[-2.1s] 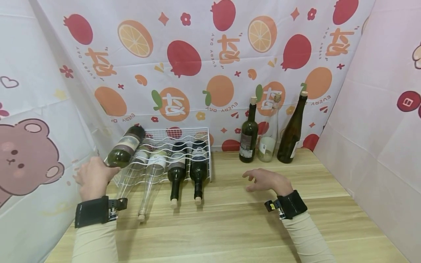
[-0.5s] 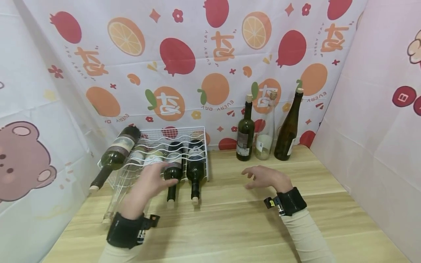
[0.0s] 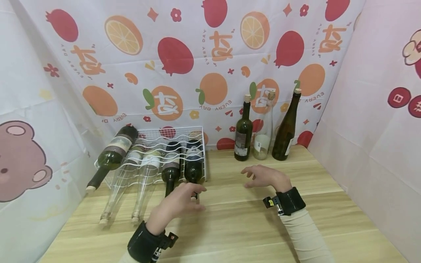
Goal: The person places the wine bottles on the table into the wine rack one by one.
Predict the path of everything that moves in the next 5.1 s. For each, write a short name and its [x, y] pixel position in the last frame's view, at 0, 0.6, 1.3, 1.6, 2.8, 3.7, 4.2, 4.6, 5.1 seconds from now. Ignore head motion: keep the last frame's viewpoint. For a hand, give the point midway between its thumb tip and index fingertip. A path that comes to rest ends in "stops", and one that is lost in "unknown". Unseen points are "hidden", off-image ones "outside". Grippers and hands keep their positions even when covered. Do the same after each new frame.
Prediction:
dark green wine bottle with brown and white back label: [243, 134] [243, 134] [243, 134] [243, 134] [243, 136] [233, 144] [228, 162] [225, 172] [221, 183]
left hand: [194, 200] [200, 207] [199, 210] [197, 210] [192, 207] [191, 205] [191, 205] [188, 202] [183, 190]
right hand: [232, 181] [232, 178] [234, 164] [235, 161] [231, 147] [229, 160] [233, 175] [236, 176] [236, 185]

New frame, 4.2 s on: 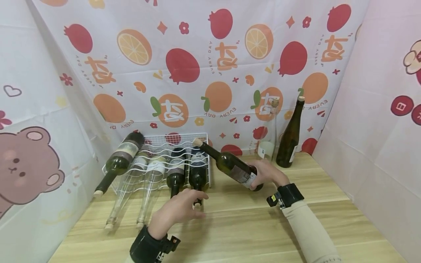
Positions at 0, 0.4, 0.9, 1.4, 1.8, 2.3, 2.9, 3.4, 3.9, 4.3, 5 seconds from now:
dark green wine bottle with brown and white back label: [233, 167] [229, 177] [226, 187] [222, 195] [220, 200] [221, 199] [221, 193] [212, 181] [198, 171] [185, 163] [163, 157]
left hand: [195, 210] [193, 206] [188, 195] [188, 203] [191, 210] [189, 212] [187, 206] [178, 198] [167, 191] [155, 185] [136, 182]
right hand: [238, 181] [240, 182] [240, 190] [235, 192] [234, 196] [234, 194] [236, 183] [241, 184] [239, 188] stops

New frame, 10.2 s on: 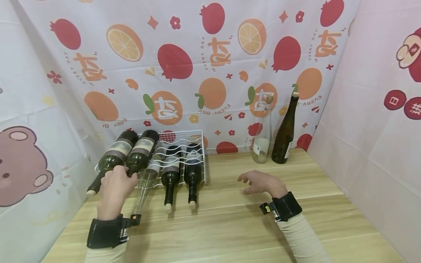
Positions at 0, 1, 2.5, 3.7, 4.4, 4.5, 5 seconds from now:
left hand: [120, 177] [119, 172] [166, 177] [187, 194] stops
right hand: [230, 189] [230, 189] [235, 183] [237, 179] [246, 168] [248, 166] [254, 157]

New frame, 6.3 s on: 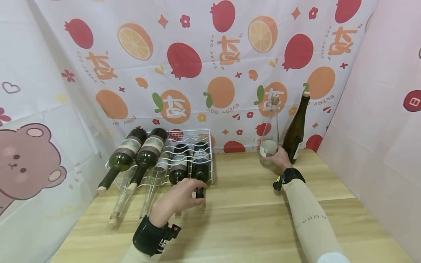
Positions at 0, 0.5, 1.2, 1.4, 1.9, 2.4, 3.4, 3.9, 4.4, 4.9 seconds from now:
clear glass wine bottle with white label: [270, 135] [260, 141] [250, 160] [246, 164] [239, 175] [230, 182] [229, 188] [227, 183] [218, 170] [209, 161]
left hand: [195, 195] [193, 196] [194, 196] [194, 195] [195, 191] [192, 186] [194, 196] [191, 193] [180, 185] [171, 180]
right hand: [257, 153] [252, 158] [259, 166] [257, 169] [251, 174] [243, 180] [243, 181] [240, 178] [247, 169] [246, 178]

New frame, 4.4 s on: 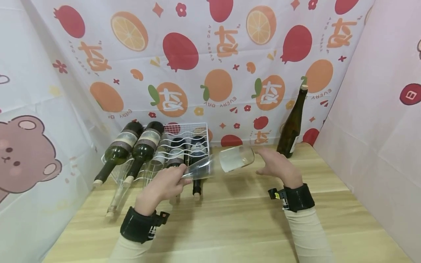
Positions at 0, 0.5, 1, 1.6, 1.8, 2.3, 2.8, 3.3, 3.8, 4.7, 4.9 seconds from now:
clear glass wine bottle with white label: [214, 164] [205, 155] [194, 146] [182, 142] [180, 143] [172, 145] [171, 147] stops
left hand: [177, 179] [168, 174] [159, 168] [155, 156] [155, 156] [150, 156] [150, 159] [153, 158] [155, 157] [154, 171] [155, 170]
right hand: [244, 163] [243, 172] [240, 175] stops

